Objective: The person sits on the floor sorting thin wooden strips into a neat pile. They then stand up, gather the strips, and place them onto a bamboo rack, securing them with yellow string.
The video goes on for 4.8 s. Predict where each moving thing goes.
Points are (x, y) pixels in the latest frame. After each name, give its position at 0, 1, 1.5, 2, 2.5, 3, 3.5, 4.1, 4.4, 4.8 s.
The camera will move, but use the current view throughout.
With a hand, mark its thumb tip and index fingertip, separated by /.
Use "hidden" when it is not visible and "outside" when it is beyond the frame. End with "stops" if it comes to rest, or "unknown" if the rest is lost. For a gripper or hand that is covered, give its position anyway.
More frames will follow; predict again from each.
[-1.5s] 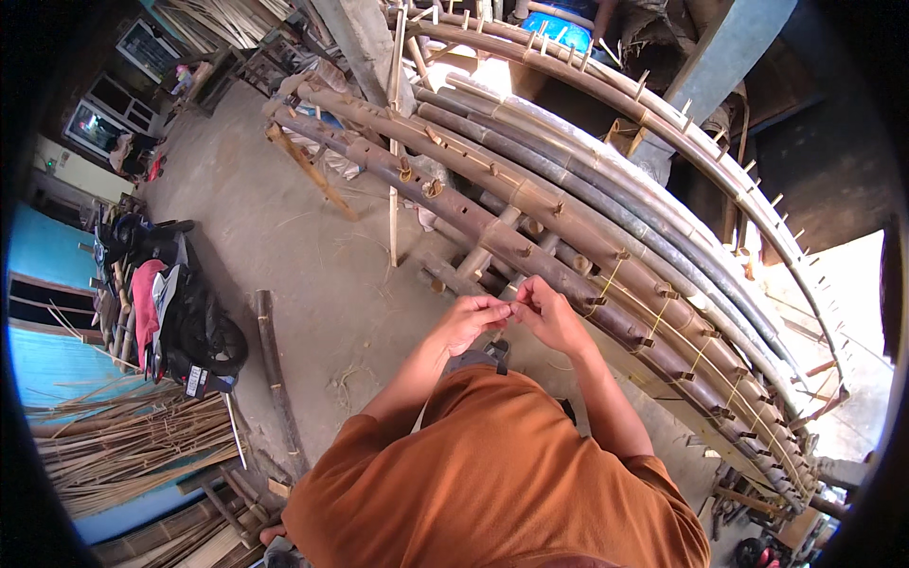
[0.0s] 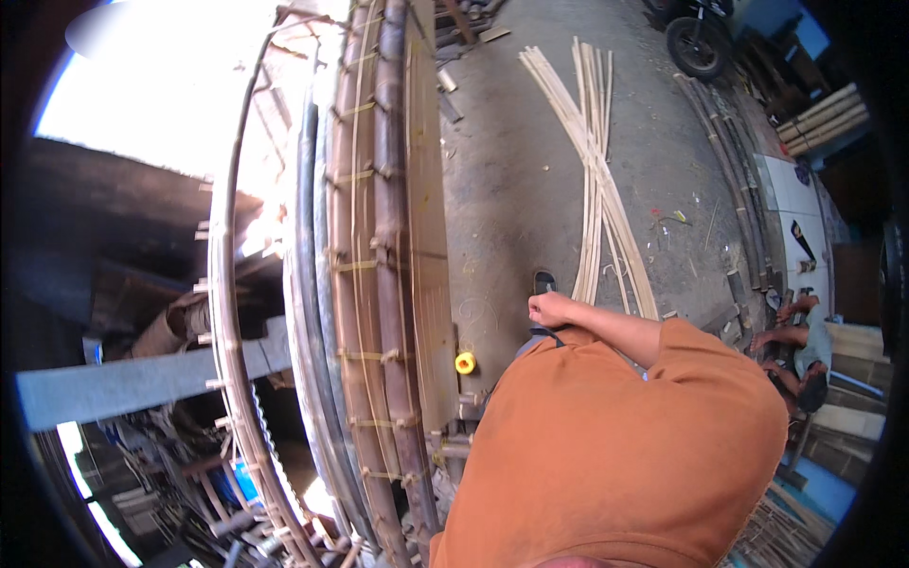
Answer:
long thin bamboo strip: hidden hidden hidden (600, 167) outside outside (366, 80) (373, 11) outside (377, 8)
left hand: (429, 439)/(424, 443) (472, 214)/(469, 226) (515, 198)/(501, 201) (531, 205)/(511, 201) (561, 143)/(543, 144) (485, 39)/(496, 49) (333, 179)/(342, 203) (360, 13)/(350, 22) outside outside
right hand: (532, 316)/(533, 313) (594, 221)/(596, 229) (592, 181)/(595, 184) (600, 188)/(604, 187) (586, 26)/(588, 28) outside (378, 62)/(382, 67) (482, 5)/(484, 10) outside outside

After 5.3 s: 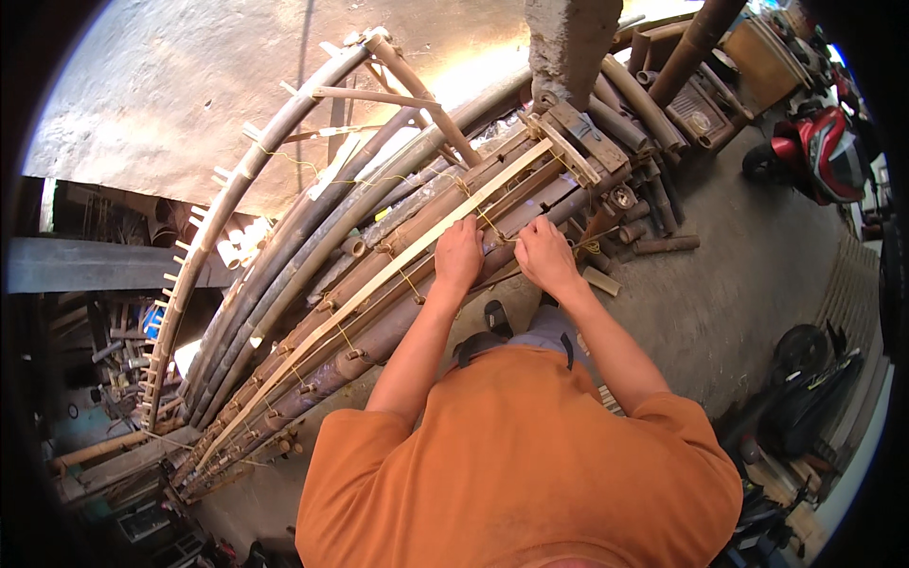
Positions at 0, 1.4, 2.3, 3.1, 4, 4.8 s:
yellow string: (490, 223) (494, 229) (469, 191) (465, 192) (482, 216) (469, 195)
right hand: (517, 243)/(523, 242) (498, 305)/(527, 302) (438, 127)/(447, 140) (408, 139)/(423, 150) (605, 190)/(595, 196) (454, 214)/(449, 220)

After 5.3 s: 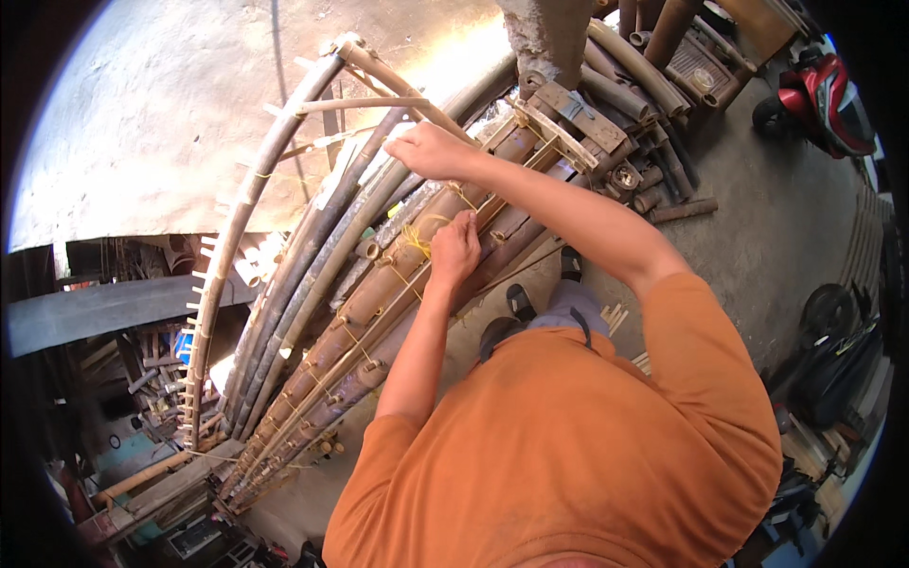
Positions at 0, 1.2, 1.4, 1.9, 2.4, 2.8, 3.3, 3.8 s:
long thin bamboo strip: (386, 312) (404, 288) (401, 300) (406, 291) (403, 299) stops
yellow string: (452, 199) (475, 210) stops
yellow string: (547, 142) (574, 178) (598, 189) (625, 239) (581, 160) (516, 153) (548, 146) (550, 137)
left hand: (474, 217)/(475, 218) (539, 163)/(537, 158) (538, 164)/(535, 159) (541, 161)/(536, 159) (544, 159)/(531, 162) (542, 153)/(537, 157) (501, 94)/(510, 103) (398, 177)/(393, 180)
right hand: (394, 166)/(424, 181) (598, 198)/(582, 200) (634, 199)/(616, 208) (703, 231)/(692, 233) (623, 171)/(618, 176) (475, 127)/(494, 134) (576, 224)/(591, 232) (516, 280)/(517, 272)

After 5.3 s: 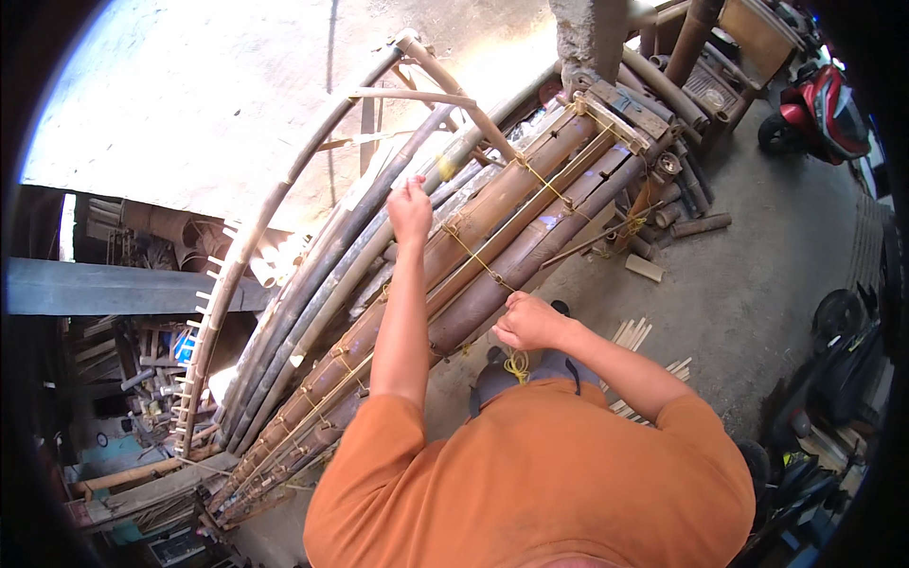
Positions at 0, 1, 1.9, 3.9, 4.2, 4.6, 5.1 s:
long thin bamboo strip: (438, 288) (362, 364) (352, 366) (359, 355) (370, 350) (370, 350) (332, 381)
yellow string: hidden (330, 362) (337, 397) (337, 397) (337, 397) hidden hidden
yellow string: hidden (350, 384) (354, 382) (395, 325) stops
yellow string: hidden hidden (285, 444) (287, 398) (325, 420) (310, 411) (310, 411)
yellow string: hidden hidden hidden (289, 435) (289, 435) (267, 434) (242, 432)
left hand: (418, 182)/(428, 187) (407, 315)/(413, 312) (353, 347)/(353, 341) (324, 395)/(332, 391) (309, 382)/(319, 380) (298, 354)/(302, 350) (306, 419)/(303, 409)
right hand: (495, 331)/(512, 335) (362, 318)/(381, 323) (388, 400)/(383, 404) (276, 380)/(292, 379) (342, 449)/(360, 451) (343, 452)/(342, 443) (252, 429)/(267, 426)

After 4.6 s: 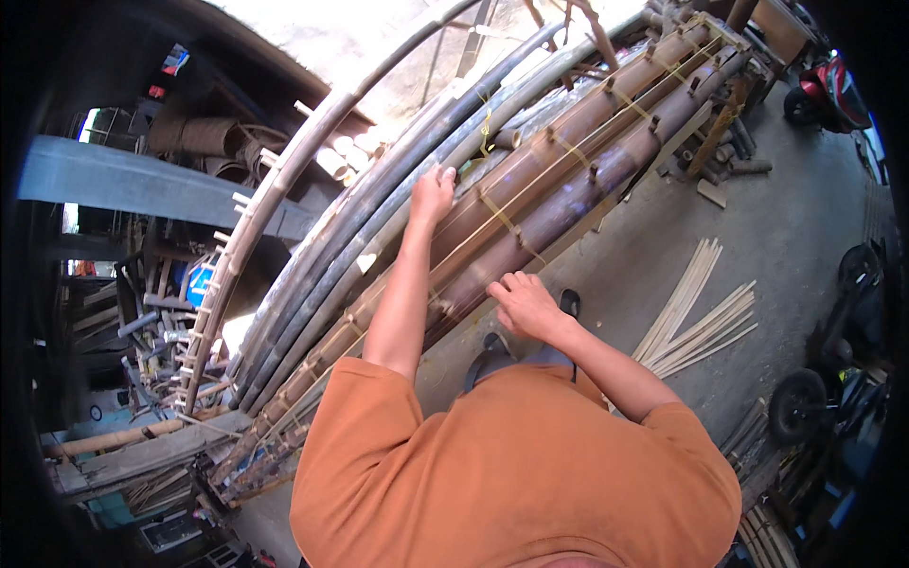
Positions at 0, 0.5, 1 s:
long thin bamboo strip: (490, 220) (461, 237) (461, 248)
yellow string: (378, 281) (324, 289) (440, 291)
left hand: (448, 172)/(446, 175) (432, 274)/(426, 263) (426, 266)/(431, 264)
right hand: (501, 310)/(500, 295) (358, 267)/(375, 273) (439, 351)/(460, 351)

